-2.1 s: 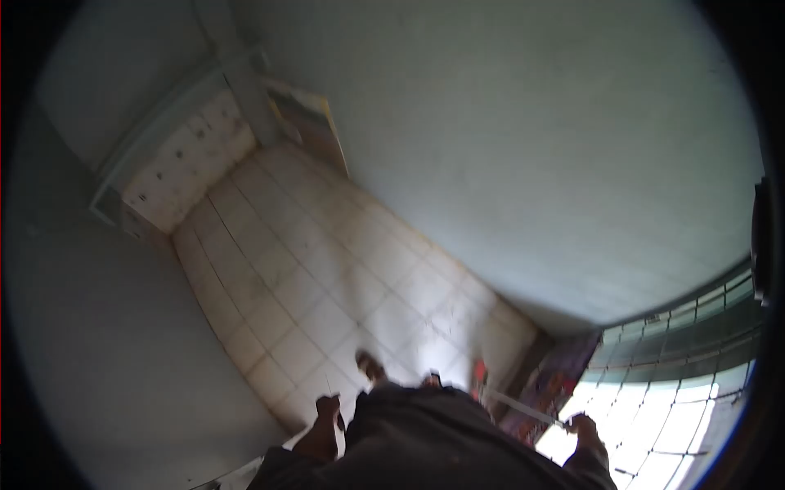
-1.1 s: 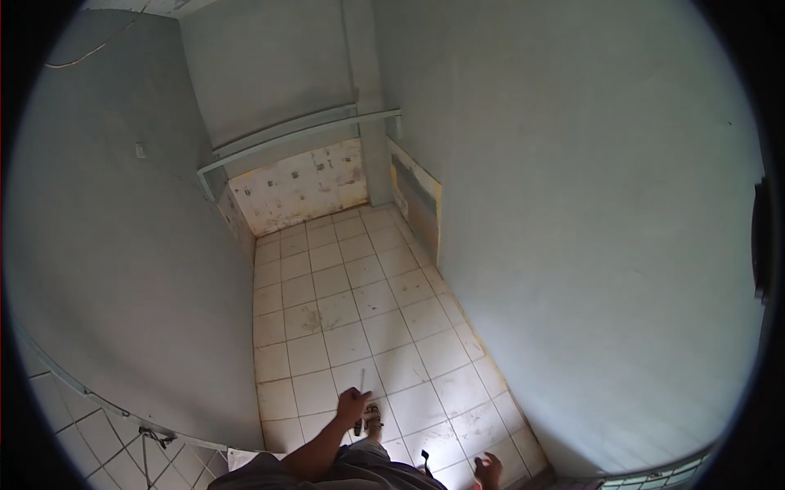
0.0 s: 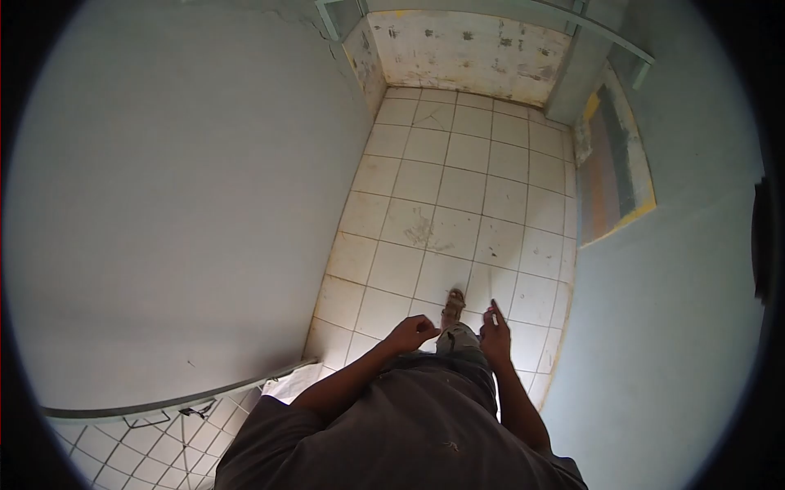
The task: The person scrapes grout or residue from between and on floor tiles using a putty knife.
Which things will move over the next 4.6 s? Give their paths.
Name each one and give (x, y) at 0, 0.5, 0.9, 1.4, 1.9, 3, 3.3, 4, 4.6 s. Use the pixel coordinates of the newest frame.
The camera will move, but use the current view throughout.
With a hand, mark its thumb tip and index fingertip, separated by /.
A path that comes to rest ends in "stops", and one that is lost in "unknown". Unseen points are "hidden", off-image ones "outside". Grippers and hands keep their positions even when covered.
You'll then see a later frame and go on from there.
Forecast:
metal putty knife: (493, 303) (494, 167) (425, 140) (401, 99) (387, 109) (390, 116) (398, 138) (381, 131) (377, 133)
left hand: (440, 332)/(432, 331) (376, 267)/(371, 274) (363, 210)/(364, 219) (384, 157)/(385, 164) (388, 109)/(388, 112) (395, 133)/(394, 131) (392, 134)/(391, 134) (390, 134)/(387, 134) (387, 130)/(386, 128)
right hand: (481, 314)/(489, 300) (487, 179)/(484, 180) (418, 144)/(428, 143) (397, 102)/(403, 98) (390, 113)/(388, 107) (391, 118)/(392, 117) (401, 137)/(398, 138) (384, 134)/(382, 133) (378, 135)/(376, 134)

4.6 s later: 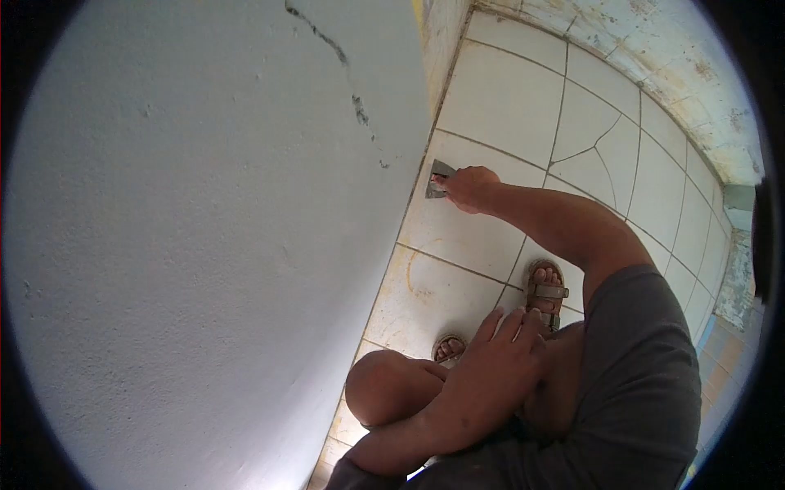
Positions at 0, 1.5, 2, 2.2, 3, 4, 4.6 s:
metal putty knife: (445, 183) (449, 194) (454, 177) (451, 166) (445, 165) (435, 166) (456, 184)
left hand: (529, 370)/(527, 337) (524, 376)/(531, 341) (532, 385)/(534, 344) (533, 382)/(540, 341) (538, 371)/(553, 335) (534, 368)/(545, 332) (535, 373)/(545, 334)

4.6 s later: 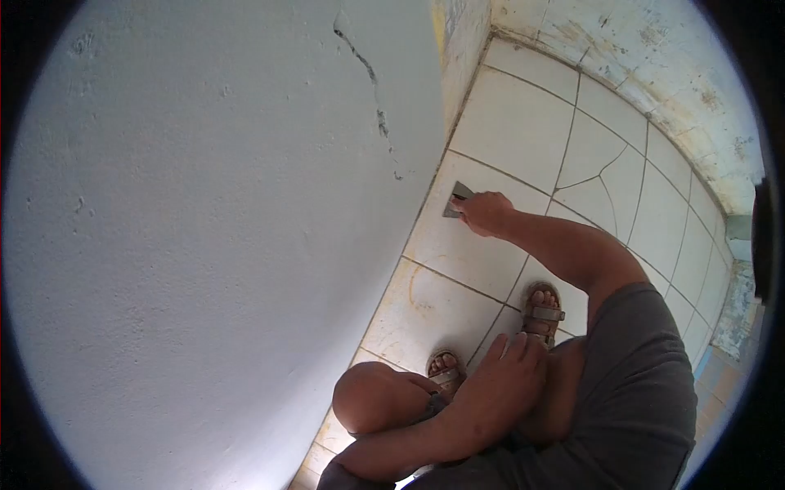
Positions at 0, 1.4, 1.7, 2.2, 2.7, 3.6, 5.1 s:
metal putty knife: (464, 203) (474, 178) (497, 187) (528, 225) (491, 239) (496, 203) (457, 258)
left hand: (526, 384)/(538, 347) (528, 371)/(543, 333) (519, 369)/(520, 318) (519, 400)/(535, 350) (535, 450)/(569, 411) (608, 372)/(619, 335) (583, 349)/(595, 307)
right hand: (465, 218)/(459, 205) (478, 196)/(468, 176) (496, 204)/(484, 183) (528, 242)/(518, 220) (488, 255)/(481, 232) (487, 222)/(496, 201) (449, 269)/(447, 244)

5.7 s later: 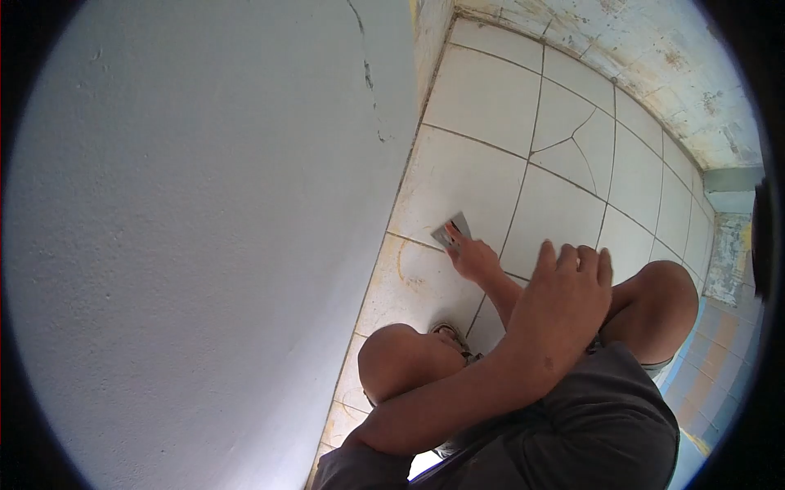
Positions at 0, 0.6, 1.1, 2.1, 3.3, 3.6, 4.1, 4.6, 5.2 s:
metal putty knife: (455, 235) (428, 176) (427, 174) (442, 240) (419, 226) (480, 254) (457, 250) (428, 226) (420, 195)
left hand: (585, 292)/(594, 248) (602, 288)/(608, 240) (587, 282)/(598, 230) (590, 278)/(597, 240) (608, 291)/(614, 258) (635, 318)/(645, 283) (607, 290)/(611, 258) (609, 287)/(613, 256) (588, 267)/(594, 222)
right hand: (445, 243)/(445, 218) (424, 193)/(422, 170) (424, 193)/(421, 170) (437, 252)/(427, 231) (421, 245)/(412, 224) (471, 266)/(473, 242) (449, 261)/(448, 236) (425, 239)/(421, 218) (418, 214)/(411, 197)

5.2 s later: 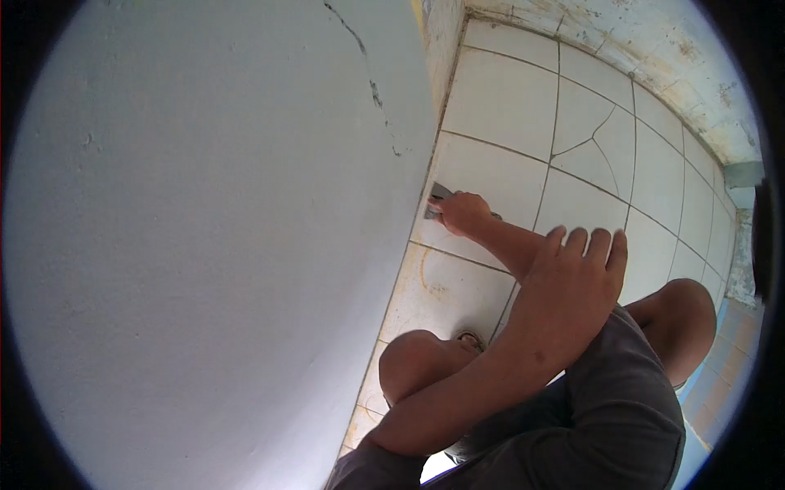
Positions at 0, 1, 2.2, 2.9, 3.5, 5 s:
metal putty knife: (442, 203) (461, 189) (459, 187) (456, 176) (457, 157) (482, 125)
left hand: (605, 284)/(612, 238) (606, 299)/(617, 247) (610, 317)/(625, 267) (593, 291)/(606, 239) (600, 291)/(612, 242) (568, 274)/(568, 220)
right hand: (440, 223)/(433, 206) (456, 205)/(450, 188) (452, 203)/(444, 185) (451, 189)/(443, 173) (456, 173)/(448, 153) (479, 140)/(469, 123)

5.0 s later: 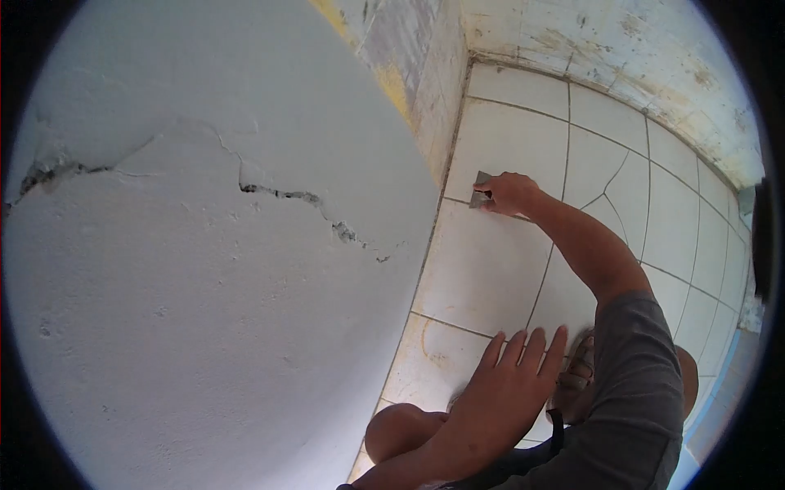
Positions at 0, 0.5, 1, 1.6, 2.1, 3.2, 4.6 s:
metal putty knife: (486, 191) (467, 182) (477, 216) (458, 282) (467, 242) (459, 243) (539, 271)
left hand: (547, 385)/(555, 334) (550, 382)/(554, 338) (586, 398)/(606, 350) (590, 445)/(614, 406) (593, 421)/(608, 382) (576, 408)/(590, 359) (623, 487)/(653, 459)
right hand: (482, 209)/(473, 189) (467, 201)/(459, 181) (475, 234)/(469, 211) (455, 298)/(450, 273) (468, 254)/(471, 220) (452, 250)/(451, 247) (528, 286)/(541, 261)

